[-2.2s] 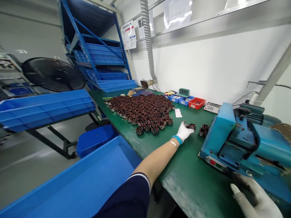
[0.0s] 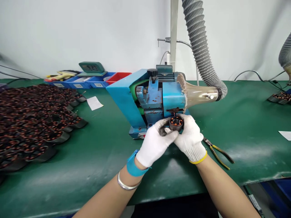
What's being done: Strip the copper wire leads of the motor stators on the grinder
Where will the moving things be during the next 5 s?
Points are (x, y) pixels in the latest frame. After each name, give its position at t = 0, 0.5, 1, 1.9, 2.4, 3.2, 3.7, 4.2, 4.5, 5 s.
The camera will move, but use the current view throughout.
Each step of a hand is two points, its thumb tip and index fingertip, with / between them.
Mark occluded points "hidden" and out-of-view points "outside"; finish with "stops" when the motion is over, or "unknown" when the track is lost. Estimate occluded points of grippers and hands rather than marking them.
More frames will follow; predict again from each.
copper-wound motor stator: (176, 124) (180, 118) (176, 128) (168, 136) (166, 132) (170, 120) (171, 131) (169, 132) (170, 125) (171, 120)
left hand: (179, 132)/(174, 119) (180, 124)/(177, 118) (179, 143)/(176, 122) (176, 141)/(172, 127) (178, 137)/(168, 124) (186, 121)/(178, 115) (183, 132)/(173, 123) (180, 134)/(171, 121) (182, 126)/(174, 118) (182, 122)/(176, 116)

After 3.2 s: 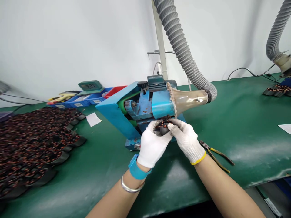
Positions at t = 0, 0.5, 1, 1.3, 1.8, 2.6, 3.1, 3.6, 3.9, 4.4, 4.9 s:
copper-wound motor stator: (164, 127) (166, 138) (165, 139) (165, 132) (165, 127) (55, 166) (55, 166) (55, 166) hidden hidden hidden
copper-wound motor stator: hidden hidden hidden hidden hidden hidden (128, 121) (145, 177) (162, 163) (165, 129) (167, 126)
left hand: (175, 128)/(167, 122) (174, 138)/(164, 131) (172, 141)/(163, 129) (172, 133)/(166, 126) (172, 129)/(167, 123) (87, 169)/(48, 167) (134, 124)/(129, 121) (146, 188)/(146, 173) (165, 171)/(166, 154) (171, 136)/(169, 126) (174, 131)/(169, 121)
right hand: (168, 124)/(165, 121) (168, 132)/(166, 127) (171, 131)/(169, 129) (169, 125)/(166, 127) (171, 123)/(167, 123) (157, 150)/(157, 144) (156, 150)/(158, 145) (148, 171)/(148, 161) (170, 130)/(173, 136) (162, 136)/(164, 128) (165, 130)/(163, 124)

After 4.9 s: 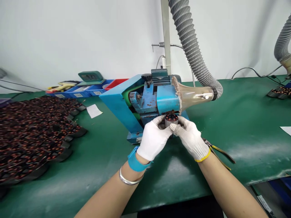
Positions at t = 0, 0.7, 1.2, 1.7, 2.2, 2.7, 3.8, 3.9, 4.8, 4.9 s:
copper-wound motor stator: (171, 121) (165, 131) (164, 138) (163, 136) (167, 121) (170, 124) (169, 119) (169, 125) (166, 120) (167, 121)
left hand: (179, 126)/(173, 116) (170, 137)/(163, 121) (164, 146)/(167, 131) (168, 146)/(166, 127) (176, 124)/(167, 118) (178, 129)/(169, 122) (179, 124)/(166, 118) (178, 130)/(166, 121) (175, 128)/(166, 116) (174, 127)/(167, 115)
right hand: (170, 124)/(168, 119) (170, 134)/(173, 137) (175, 129)/(178, 138) (180, 124)/(181, 127) (172, 123)/(170, 118) (174, 125)/(173, 119) (178, 116)/(173, 120) (176, 119)/(172, 122) (166, 127)/(168, 116) (167, 126)/(168, 116)

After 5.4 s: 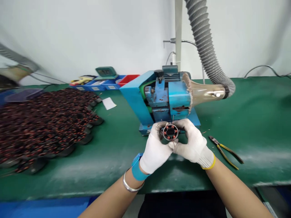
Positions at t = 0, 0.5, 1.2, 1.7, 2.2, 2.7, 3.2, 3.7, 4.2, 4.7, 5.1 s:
copper-wound motor stator: (170, 132) (90, 139) stops
copper-wound motor stator: hidden hidden (134, 111) (169, 139) (183, 124) (182, 115) (182, 115) (174, 124) (175, 128) (174, 124) (178, 117)
left hand: (177, 141)/(168, 126) (122, 134)/(105, 124) (138, 112)/(133, 108) (165, 143)/(168, 132) (187, 135)/(181, 118) (185, 117)/(180, 114) (185, 120)/(180, 114) (177, 130)/(173, 115) (176, 133)/(175, 120) (183, 132)/(170, 118) (188, 121)/(177, 112)
right hand: (173, 143)/(173, 125) (167, 152)/(165, 134) (167, 145)/(166, 135) (171, 148)/(165, 130) (176, 128)/(184, 116) (177, 116)/(184, 110) (176, 120)/(184, 113) (179, 129)/(179, 116) (183, 125)/(184, 123) (172, 131)/(176, 119) (181, 117)/(178, 112)

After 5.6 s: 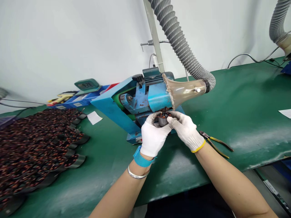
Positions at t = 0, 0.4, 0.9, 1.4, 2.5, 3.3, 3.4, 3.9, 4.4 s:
copper-wound motor stator: (164, 119) (164, 124) (162, 131) (161, 130) (163, 120) (121, 155) (114, 161) (44, 186) (44, 186)
left hand: (175, 123)/(164, 114) (173, 128)/(161, 117) (169, 133)/(157, 124) (169, 132)/(158, 123) (170, 122)/(163, 113) (105, 161)/(121, 148) (101, 168)/(115, 156) (55, 187)/(20, 207) (43, 209)/outside
right hand: (167, 118)/(164, 114) (165, 124)/(164, 118) (187, 107)/(188, 111) (176, 112)/(177, 114) (164, 120)/(165, 113) (159, 134)/(158, 131) (157, 137)/(158, 133) (152, 153)/(153, 147) (144, 138)/(156, 136)

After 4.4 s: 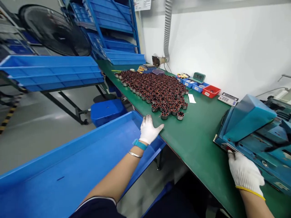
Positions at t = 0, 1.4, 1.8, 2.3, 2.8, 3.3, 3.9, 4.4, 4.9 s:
right hand: (232, 150)/(234, 157) outside outside outside outside outside outside outside outside

